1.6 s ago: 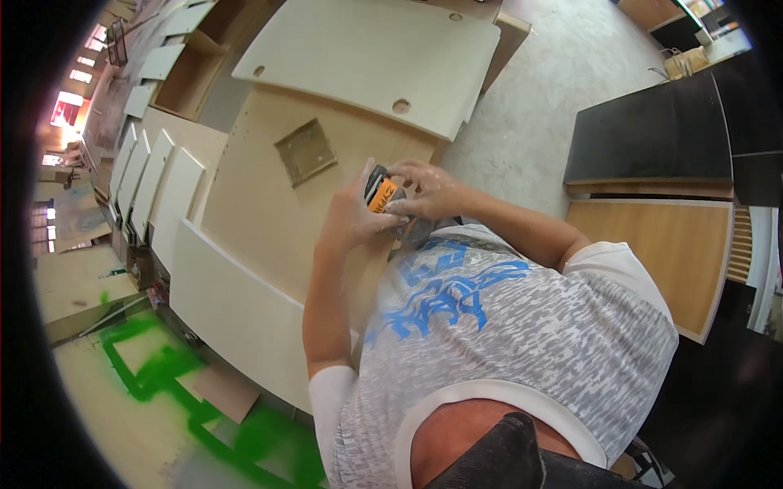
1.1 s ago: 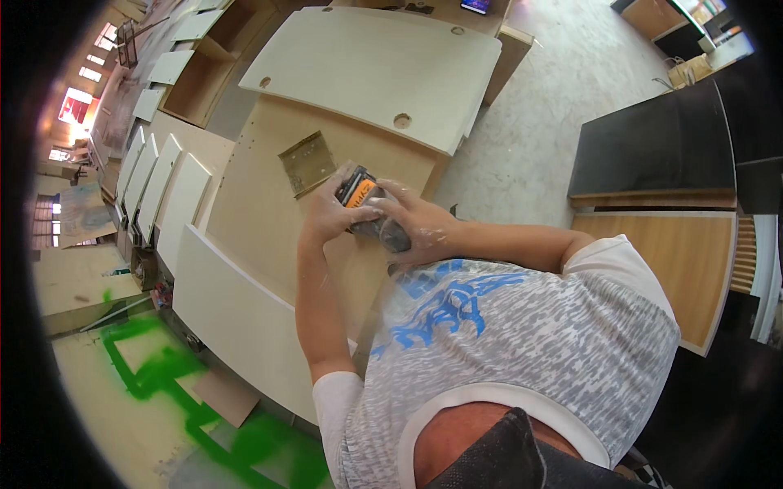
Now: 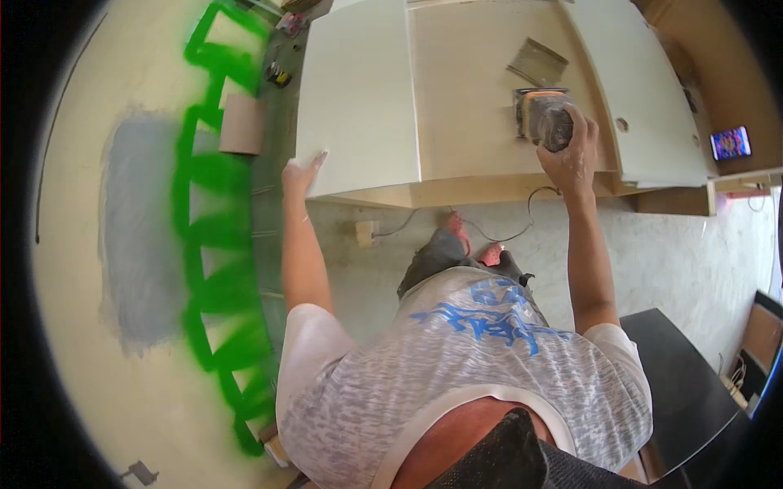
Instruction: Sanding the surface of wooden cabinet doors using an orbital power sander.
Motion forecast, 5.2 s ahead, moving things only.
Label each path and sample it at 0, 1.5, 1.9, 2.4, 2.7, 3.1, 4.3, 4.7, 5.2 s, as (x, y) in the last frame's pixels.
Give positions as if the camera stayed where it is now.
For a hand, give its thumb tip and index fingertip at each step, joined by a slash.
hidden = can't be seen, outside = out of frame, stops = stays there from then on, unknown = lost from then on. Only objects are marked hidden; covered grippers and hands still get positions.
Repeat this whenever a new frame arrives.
orange and gray corded power sander: (546, 119) (534, 148) (463, 150) (436, 83) (425, 29) (405, 47) (414, 15) (412, 61) (566, 168)
white cabinet door panel: (357, 98) (461, 87) stops
left hand: (326, 157)/(298, 163) (447, 205)/(459, 163) (377, 246)/(377, 231) (325, 242)/(323, 238) (326, 225)/(329, 215) (310, 199)/(314, 189) (343, 170)/(339, 161) (337, 164)/(335, 158) (336, 194)/(341, 185)
right hand: (548, 145)/(569, 108) (537, 184)/(602, 170) (472, 175)/(514, 126) (442, 83)/(448, 47) outside (400, 44)/(399, 23) outside (406, 67)/(403, 34) (568, 158)/(600, 134)

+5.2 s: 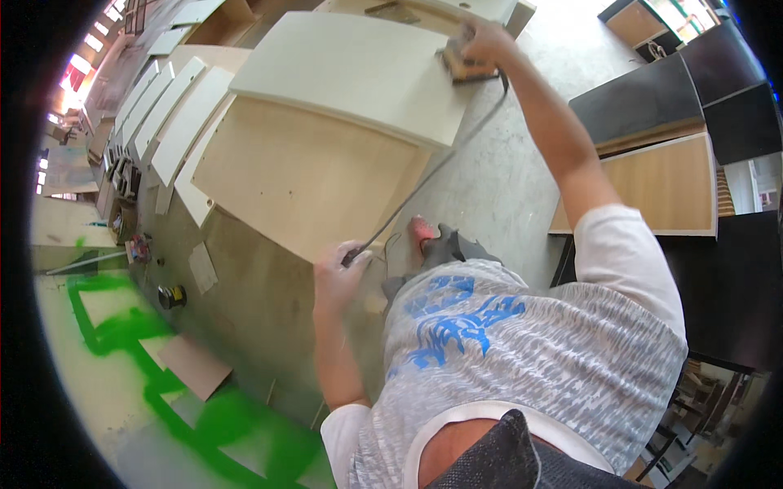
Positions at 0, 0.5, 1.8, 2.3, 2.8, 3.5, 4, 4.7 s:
orange and gray corded power sander: (471, 56) (421, 117) (336, 88) (216, 89) (294, 39) (420, 69) (275, 58) (237, 83)
left hand: (361, 255)/(356, 245) (306, 292)/(302, 283) (340, 75)/(304, 55) (228, 66)/(197, 68) (298, 38)/(278, 16) (421, 72)/(406, 34) (277, 50)/(257, 29) (231, 77)/(214, 57)
right hand: (468, 47)/(465, 20) (435, 126)/(409, 85) (424, 129)/(416, 92) (547, 252)/(547, 241) (513, 233)/(513, 227) (506, 279)/(507, 272) (513, 265)/(514, 259) (510, 262)/(511, 257)

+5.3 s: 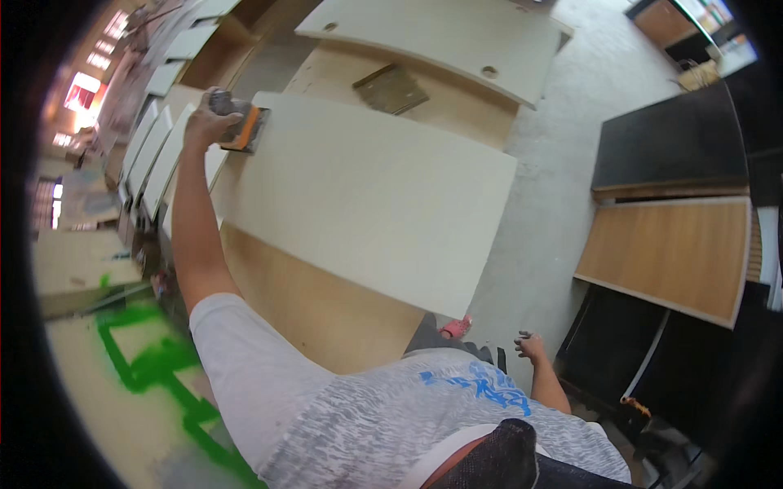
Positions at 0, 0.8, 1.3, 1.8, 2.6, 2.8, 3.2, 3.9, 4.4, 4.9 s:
orange and gray corded power sander: (239, 122) (294, 200) (253, 113) (295, 72) (339, 145) (282, 110) (385, 116) (384, 273) (422, 259) (241, 134)
left hand: (238, 116)/(218, 85) (290, 207)/(264, 154) (254, 115)/(257, 98) (294, 64)/(298, 43) (345, 142)/(319, 95) (286, 97)/(262, 72) (393, 113)/(371, 65) (387, 277)/(361, 225) (422, 270)/(419, 208) (240, 125)/(221, 101)
right hand: (516, 341)/(519, 332) (737, 352)/(771, 318) unknown

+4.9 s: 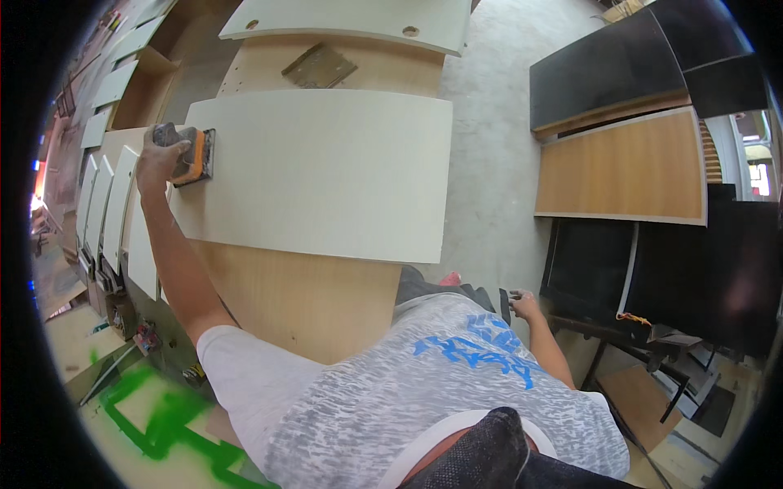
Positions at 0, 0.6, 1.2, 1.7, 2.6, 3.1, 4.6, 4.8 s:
orange and gray corded power sander: (186, 153) (384, 113) (400, 193) (403, 88) (267, 213) (168, 207) (177, 202) (189, 181)
left hand: (184, 143)/(161, 125) (394, 105)/(373, 51) (398, 202)/(391, 142) (409, 85)/(406, 40) (270, 210)/(228, 174) (162, 204)/(135, 185) (173, 197)/(143, 185) (189, 176)/(158, 154)
right hand: (508, 302)/(511, 293) (503, 285)/(504, 274) (501, 322)/(501, 314) (490, 306)/(492, 297) (507, 280)/(506, 269) (501, 301)/(503, 293) (514, 283)/(514, 274) (497, 276)/(497, 267)

